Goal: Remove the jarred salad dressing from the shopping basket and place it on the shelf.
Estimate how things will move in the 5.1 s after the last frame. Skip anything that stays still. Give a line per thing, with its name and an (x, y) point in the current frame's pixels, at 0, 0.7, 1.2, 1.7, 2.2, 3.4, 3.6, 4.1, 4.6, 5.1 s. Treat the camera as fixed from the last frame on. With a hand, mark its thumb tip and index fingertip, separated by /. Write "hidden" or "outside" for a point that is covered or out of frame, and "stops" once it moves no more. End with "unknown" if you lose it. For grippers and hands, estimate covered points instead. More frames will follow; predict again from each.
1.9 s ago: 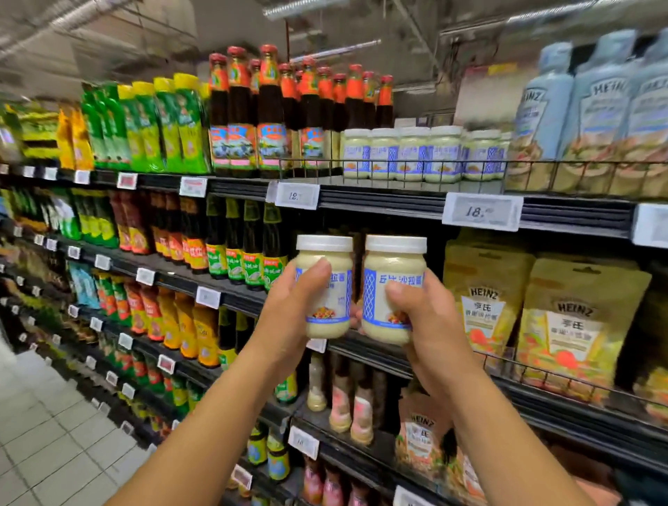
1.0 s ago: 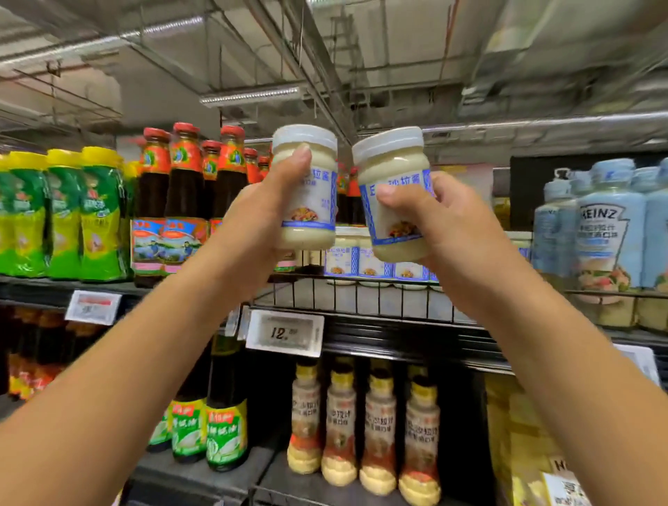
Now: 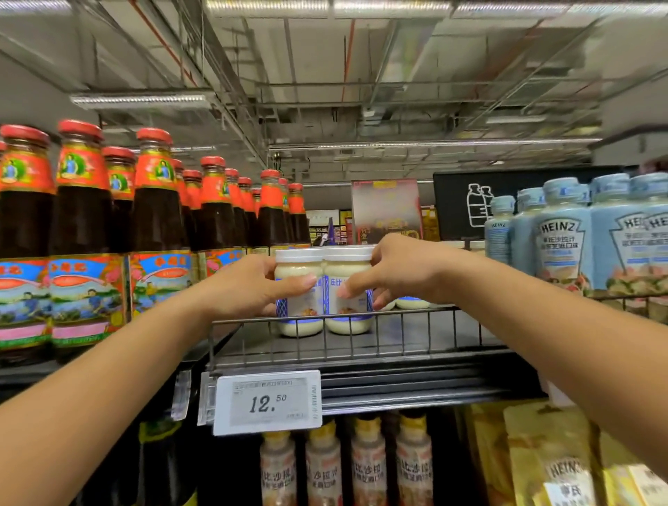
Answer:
left hand: (318, 277)/(319, 287) (312, 304)/(292, 275) (318, 299)/(300, 272) (314, 300)/(295, 273) (299, 241)/(283, 221) outside unknown
right hand: (335, 296)/(366, 284) (343, 293)/(364, 295) (344, 293)/(363, 292) (340, 294)/(361, 294) (350, 271)/(379, 278) unknown

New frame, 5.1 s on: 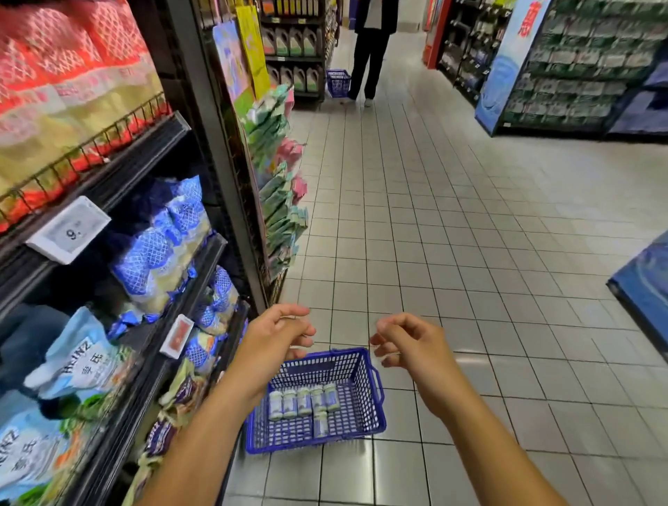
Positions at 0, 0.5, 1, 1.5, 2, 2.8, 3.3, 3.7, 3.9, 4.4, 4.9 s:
white-lidded salad dressing jar: (320, 423) (320, 423) (320, 423) (320, 423) (320, 423) (318, 420) (314, 376) (301, 335) (288, 316) (237, 327) outside
white-lidded salad dressing jar: (331, 396) (331, 396) (331, 396) (331, 396) (331, 396) (336, 401) (336, 368) (323, 325) (315, 306) (271, 289) (165, 435)
left hand: (306, 321)/(308, 313) (320, 298)/(323, 294) (313, 333)/(316, 335) (314, 394)/(315, 395) (325, 421)/(316, 426) (323, 408)/(319, 418) (315, 368)/(319, 372) (302, 328)/(307, 332) (285, 313)/(295, 311) (225, 314)/(238, 318) outside/(115, 488)
right hand: (378, 323)/(374, 330) (373, 298)/(370, 302) (358, 339)/(355, 341) (341, 381)/(341, 382) (325, 396)/(336, 398) (331, 403)/(332, 404) (333, 367)/(330, 369) (319, 316)/(314, 325) (312, 298)/(306, 307) (265, 282)/(256, 294) (152, 434)/(130, 459)

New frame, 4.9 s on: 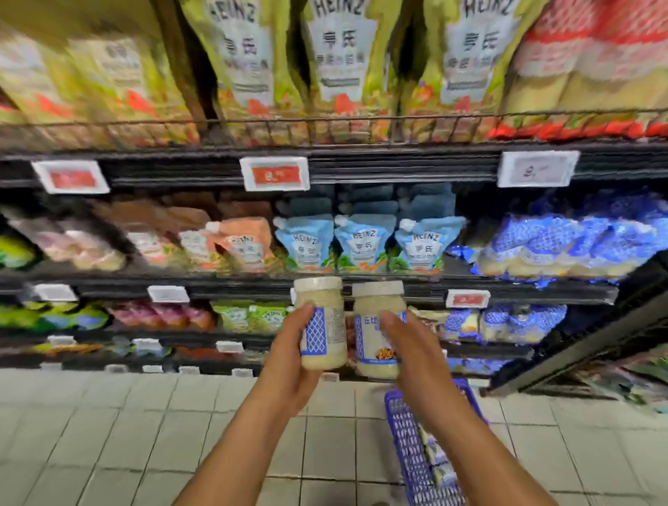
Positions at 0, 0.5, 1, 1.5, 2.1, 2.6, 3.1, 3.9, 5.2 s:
white-lidded salad dressing jar: (320, 322) outside outside outside hidden outside outside outside outside
white-lidded salad dressing jar: (380, 328) outside outside outside hidden outside outside outside outside
left hand: (316, 307)/(344, 307) outside outside outside unknown
right hand: (379, 317)/(361, 309) outside outside outside unknown

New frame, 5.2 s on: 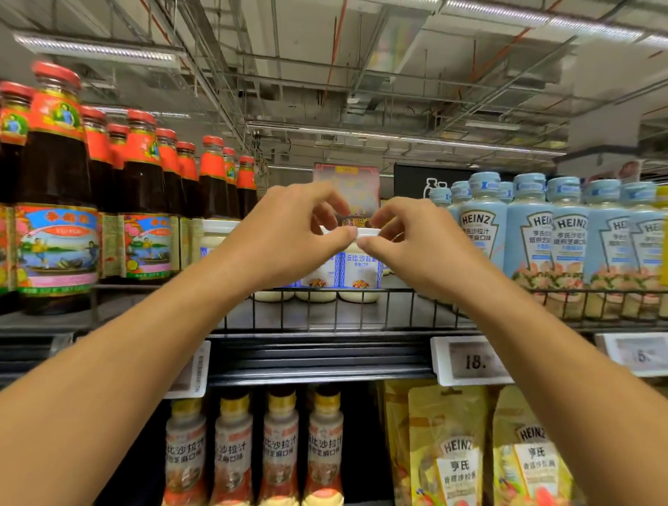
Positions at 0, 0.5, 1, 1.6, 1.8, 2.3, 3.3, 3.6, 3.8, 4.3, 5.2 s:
left hand: (360, 228)/(352, 216) (336, 232)/(335, 227) (390, 336)/(395, 324) outside outside unknown
right hand: (356, 235)/(368, 224) (348, 246)/(354, 241) (426, 358)/(426, 354) outside unknown

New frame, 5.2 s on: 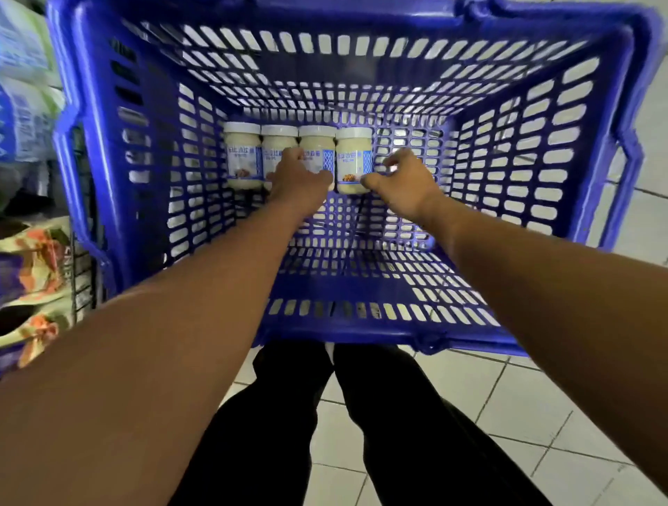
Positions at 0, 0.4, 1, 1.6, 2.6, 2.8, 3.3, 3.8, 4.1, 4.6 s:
white-lidded salad dressing jar: (317, 157) (344, 161) (352, 187) hidden hidden hidden hidden hidden hidden hidden
white-lidded salad dressing jar: (354, 160) (380, 163) (394, 192) hidden hidden hidden hidden hidden hidden hidden
left hand: (327, 171)/(306, 157) (351, 165)/(325, 154) (372, 190)/(357, 190) unknown
right hand: (359, 174)/(380, 165) (361, 170)/(387, 165) (371, 198)/(377, 200) unknown

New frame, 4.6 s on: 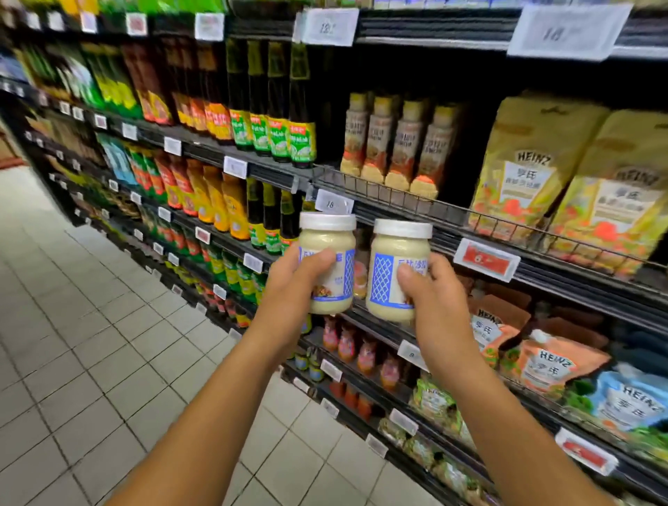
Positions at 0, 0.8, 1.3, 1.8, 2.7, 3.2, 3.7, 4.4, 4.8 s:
white-lidded salad dressing jar: (327, 263) (332, 32) outside outside outside outside outside outside hidden
white-lidded salad dressing jar: (399, 269) (419, 28) outside outside outside outside outside outside hidden
left hand: (331, 257)/(344, 251) (330, 7)/(355, 25) outside outside outside outside outside outside outside
right hand: (399, 271)/(395, 261) (423, 25)/(425, 27) outside outside outside outside outside outside unknown

